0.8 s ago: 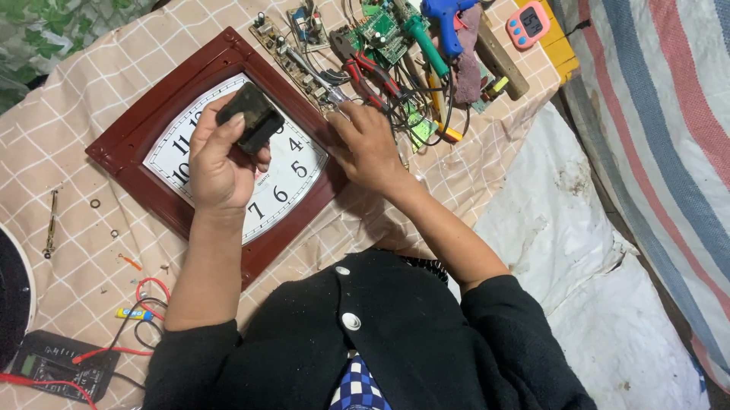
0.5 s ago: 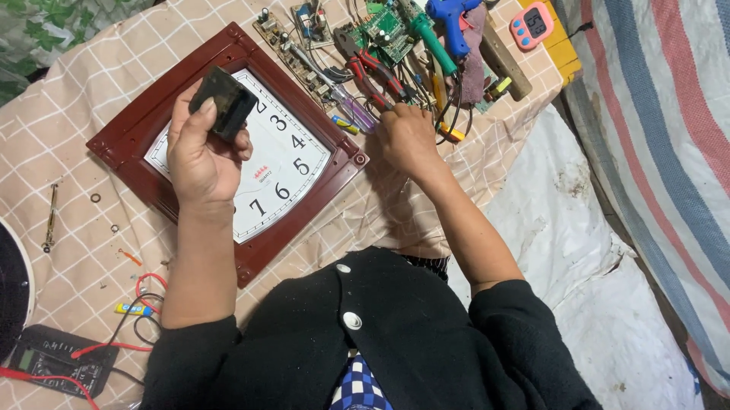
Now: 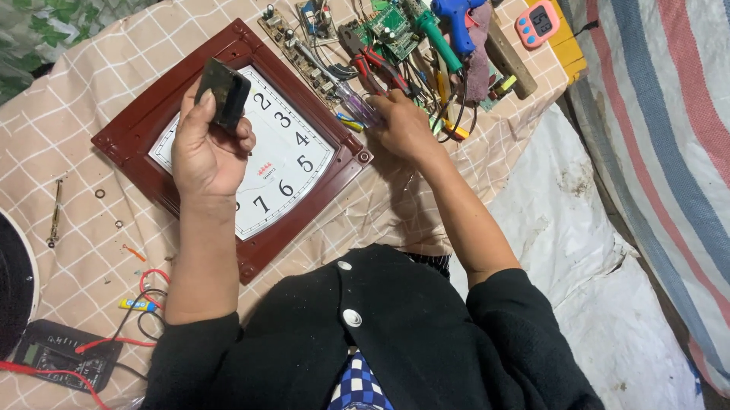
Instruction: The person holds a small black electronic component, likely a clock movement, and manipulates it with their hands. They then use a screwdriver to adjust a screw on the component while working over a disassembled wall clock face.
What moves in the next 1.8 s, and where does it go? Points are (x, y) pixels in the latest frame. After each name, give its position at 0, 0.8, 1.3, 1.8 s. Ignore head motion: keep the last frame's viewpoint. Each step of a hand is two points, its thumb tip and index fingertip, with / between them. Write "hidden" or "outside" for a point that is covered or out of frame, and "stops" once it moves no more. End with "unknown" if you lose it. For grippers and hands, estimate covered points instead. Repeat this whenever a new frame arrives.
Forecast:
black clock movement: (224, 96) (206, 88) (243, 98) (245, 101)
left hand: (211, 93)/(212, 80) (197, 94)/(196, 77) (230, 99)/(229, 82) (234, 106)/(236, 81)
right hand: (375, 134)/(371, 106) (365, 160)/(365, 147) (407, 152)/(408, 141) (436, 137)/(429, 117)

